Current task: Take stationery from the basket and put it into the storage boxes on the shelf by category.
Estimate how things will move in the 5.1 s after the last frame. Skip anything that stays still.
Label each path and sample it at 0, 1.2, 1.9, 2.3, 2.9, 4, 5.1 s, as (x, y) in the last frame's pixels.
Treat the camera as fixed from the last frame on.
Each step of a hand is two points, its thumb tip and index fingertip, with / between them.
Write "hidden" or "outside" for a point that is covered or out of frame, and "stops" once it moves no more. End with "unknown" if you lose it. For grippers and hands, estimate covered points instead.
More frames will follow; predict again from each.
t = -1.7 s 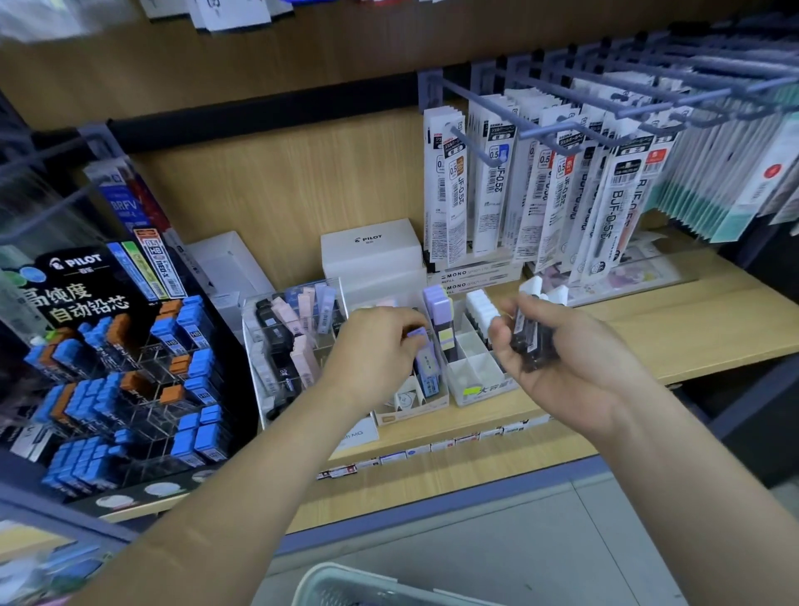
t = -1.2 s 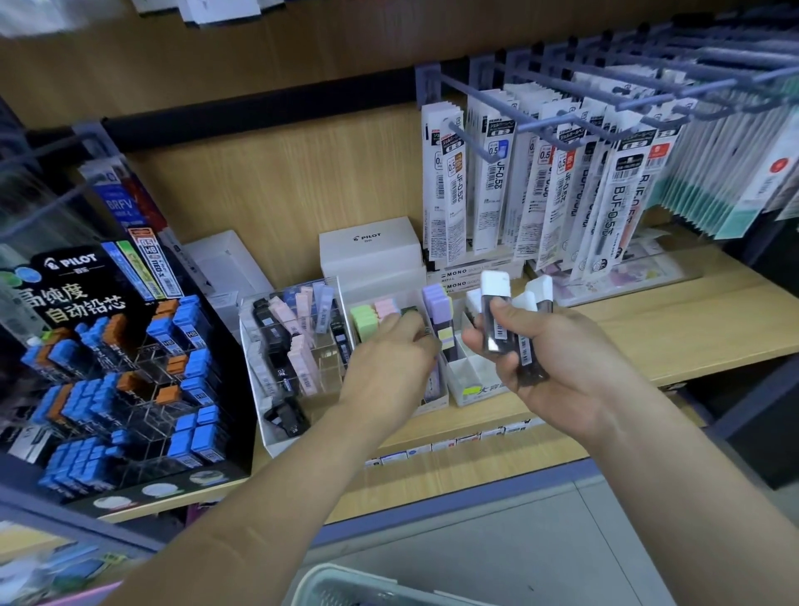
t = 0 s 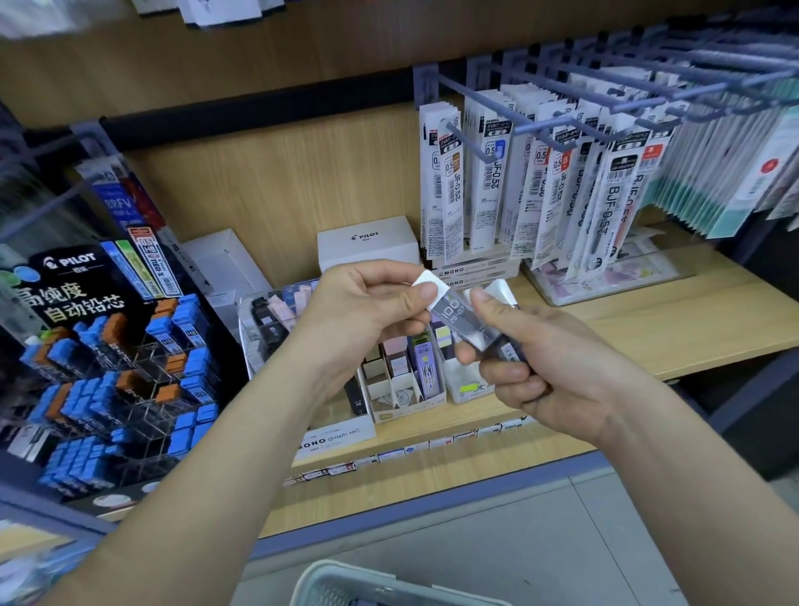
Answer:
white-capped dark lead case: (454, 311) (509, 342) (514, 347) (514, 347) hidden hidden hidden
white-capped dark lead case: (494, 327) (584, 289) (511, 303) (491, 348) (508, 353) hidden hidden
white-capped dark lead case: (506, 304) (631, 274) (607, 306) (617, 308) (611, 301) (562, 317) (510, 348)
left hand: (436, 292)/(435, 281) (506, 345)/(501, 329) (492, 282)/(496, 277) (502, 307)/(461, 328) (519, 319)/(500, 316) (534, 273)/(542, 286) (517, 345)/(516, 349)
right hand: (467, 293)/(453, 323) (575, 262)/(566, 281) (600, 257)/(556, 301) (589, 277)/(586, 287) (579, 282)/(575, 281) (547, 290)/(545, 295) (542, 353)/(526, 338)

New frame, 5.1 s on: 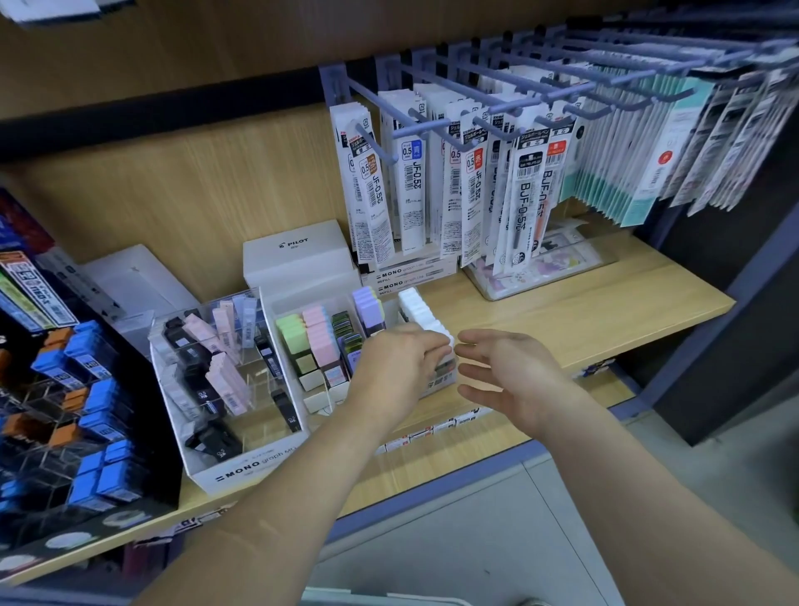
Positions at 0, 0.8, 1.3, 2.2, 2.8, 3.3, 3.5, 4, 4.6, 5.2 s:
purple lead refill pack: hidden hidden hidden hidden hidden outside outside outside outside (107, 532)
slim pink lead case: hidden hidden hidden hidden hidden outside outside outside outside (245, 427)
pink-capped lead case: hidden hidden hidden hidden hidden hidden hidden hidden outside (302, 538)
white-capped dark lead case: hidden hidden hidden hidden hidden outside outside outside outside (298, 507)
white-capped dark lead case: hidden hidden hidden hidden hidden hidden hidden outside outside (317, 424)
left hand: (447, 345)/(448, 349) (288, 550)/(308, 544) outside outside outside outside outside outside outside (236, 428)/(215, 339)
right hand: (472, 350)/(456, 337) (385, 502)/(372, 520) outside outside outside outside outside outside outside (242, 483)/(239, 469)

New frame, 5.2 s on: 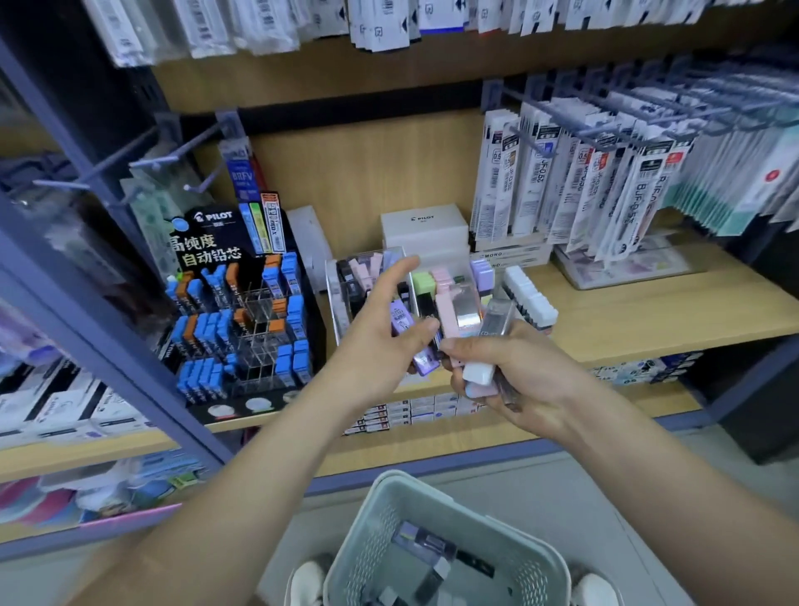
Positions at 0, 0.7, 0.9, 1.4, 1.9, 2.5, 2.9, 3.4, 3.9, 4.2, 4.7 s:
purple lead refill pack: (412, 335) (452, 299) (475, 312) (484, 334) (480, 327) stops
slim black lead case: (428, 315) (531, 261) (544, 264) (525, 279) (511, 300) (424, 260) (391, 289) (408, 309) hidden hidden hidden
slim pink lead case: (447, 315) (547, 260) (560, 262) (540, 278) (527, 296) (506, 290) (465, 300) (452, 302) (450, 303) (439, 282) (427, 290)
white-capped dark lead case: (467, 307) (562, 253) (560, 259) (555, 273) (540, 287) (523, 280) (486, 284) (479, 282) (479, 282) (488, 261) (468, 273)
pink-capped lead case: (479, 389) (562, 322) (569, 322) (553, 336) (546, 352) (536, 349) (496, 349) (491, 345) (492, 345) (485, 327) (474, 336)
white-capped dark lead case: (478, 370) (565, 306) (573, 306) (555, 319) (547, 337) (536, 331) (497, 332) (491, 329) (491, 327) (491, 309) (474, 319)
white-capped dark lead case: (497, 319) (588, 262) (597, 267) (575, 283) (563, 298) (549, 294) (508, 291) (502, 289) (502, 288) (509, 273) (488, 281)
left hand: (436, 317)/(429, 258) (459, 297)/(451, 246) (464, 292)/(477, 295) (480, 317)/(484, 309) (480, 299)/(482, 297) (420, 248)/(420, 235) (384, 279)/(388, 271) (411, 290)/(412, 281) (423, 296)/(455, 287) (436, 297)/(444, 291) (421, 294)/(425, 284)
right hand: (439, 351)/(442, 340) (529, 284)/(533, 285) (540, 284)/(540, 282) (523, 297)/(526, 294) (513, 318)/(514, 305) (502, 302)/(502, 308) (463, 310)/(464, 312) (455, 298)/(456, 301) (456, 297)/(451, 304) (467, 270)/(459, 275) (444, 287)/(445, 287)

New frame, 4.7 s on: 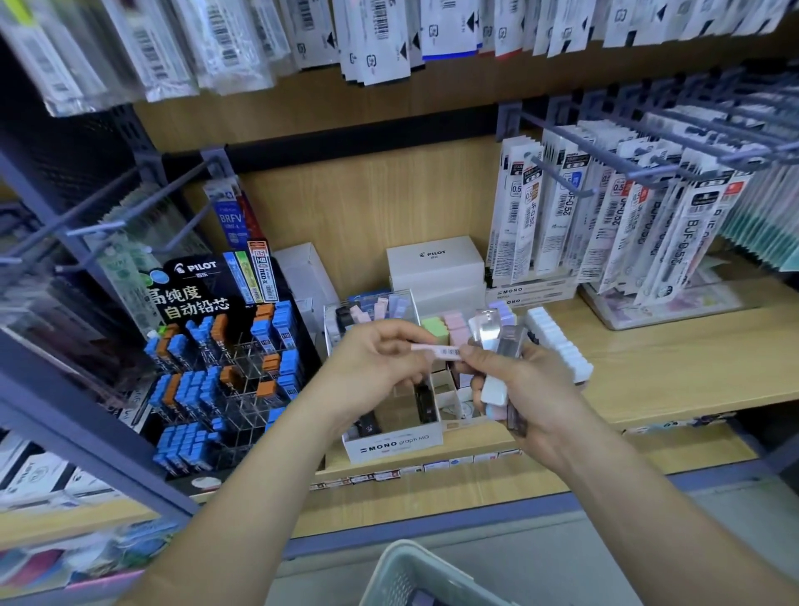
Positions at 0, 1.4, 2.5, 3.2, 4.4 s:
slim pink lead case: (438, 352) (380, 380) (382, 409) hidden hidden
white-capped dark lead case: (487, 331) (448, 347) (429, 379) (533, 309) (522, 331)
pink-capped lead case: (496, 410) (476, 399) hidden (638, 316) (598, 319)
white-capped dark lead case: (496, 389) (479, 379) (480, 399) (652, 352) (623, 358)
white-capped dark lead case: (512, 342) (486, 335) hidden hidden hidden
left hand: (431, 358)/(436, 345) (379, 374)/(386, 367) (422, 357)/(425, 344) (531, 291)/(536, 290) (524, 311)/(525, 309)
right hand: (459, 350)/(460, 347) (440, 343)/(438, 343) (431, 355)/(428, 358) (638, 297)/(620, 281) (594, 311)/(588, 320)

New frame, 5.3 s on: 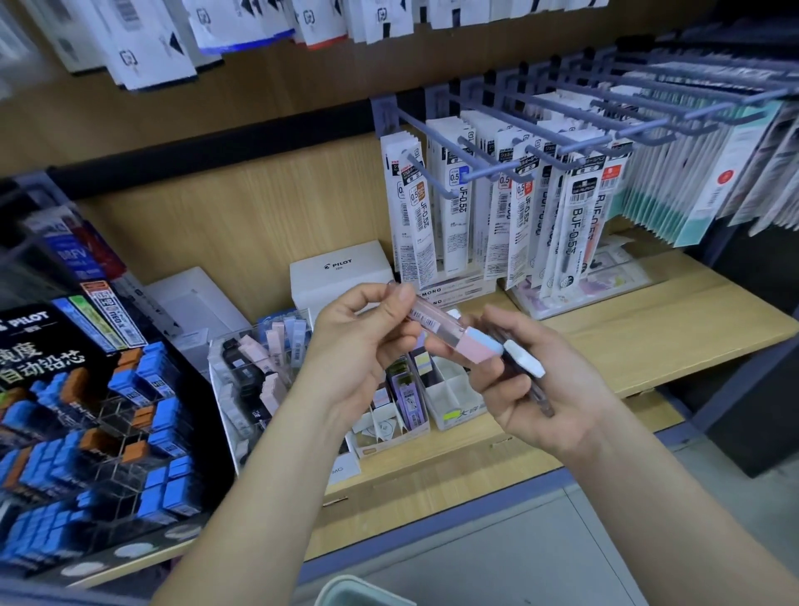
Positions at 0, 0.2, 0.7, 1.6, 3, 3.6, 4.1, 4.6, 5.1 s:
pink-capped lead case: (449, 329) (416, 301) (433, 369) (374, 397) (380, 397) stops
white-capped dark lead case: (516, 352) (525, 349) (459, 382) (467, 368) (420, 315) (438, 329) (435, 337) hidden hidden
white-capped dark lead case: hidden hidden hidden (487, 409) (524, 361) (533, 351) (516, 339) (490, 333) (464, 317)
left hand: (411, 292)/(410, 295) (377, 307)/(373, 316) (414, 366)/(427, 357) (367, 372)/(374, 364) (417, 300)/(416, 293) (445, 305)/(440, 298) (433, 317)/(434, 318) (474, 306)/(474, 296) (450, 294)/(454, 289)
right hand: (479, 313)/(462, 325) (488, 315)/(485, 317) (418, 356)/(419, 338) (453, 331)/(435, 332) (506, 355)/(505, 297) (519, 332)/(509, 300) (493, 327)/(487, 305) (482, 301)/(479, 307) (478, 322)/(475, 311)

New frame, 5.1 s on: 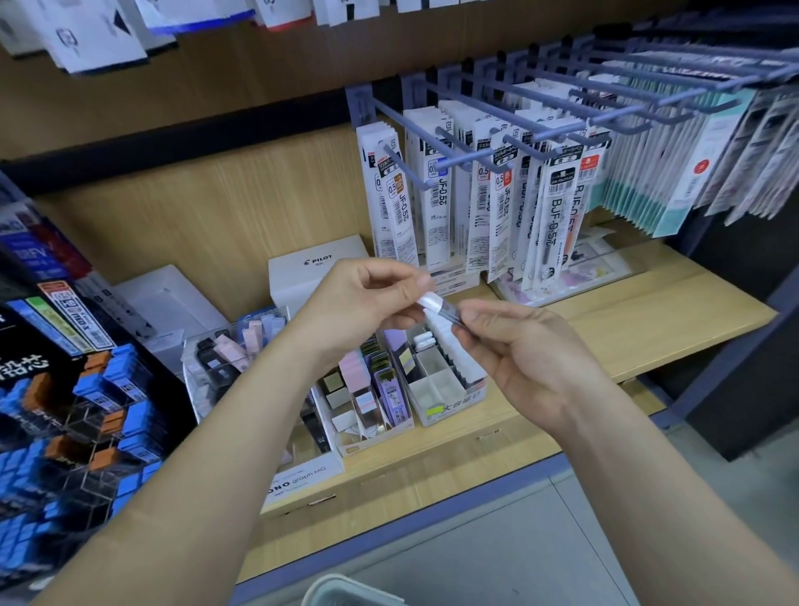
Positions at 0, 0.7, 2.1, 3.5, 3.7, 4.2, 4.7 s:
white-capped dark lead case: (443, 311) (418, 325) hidden hidden hidden hidden hidden
left hand: (429, 289)/(433, 283) (417, 301)/(426, 290) outside outside outside outside outside
right hand: (458, 316)/(455, 305) (502, 361)/(490, 341) outside outside outside outside (316, 585)/outside

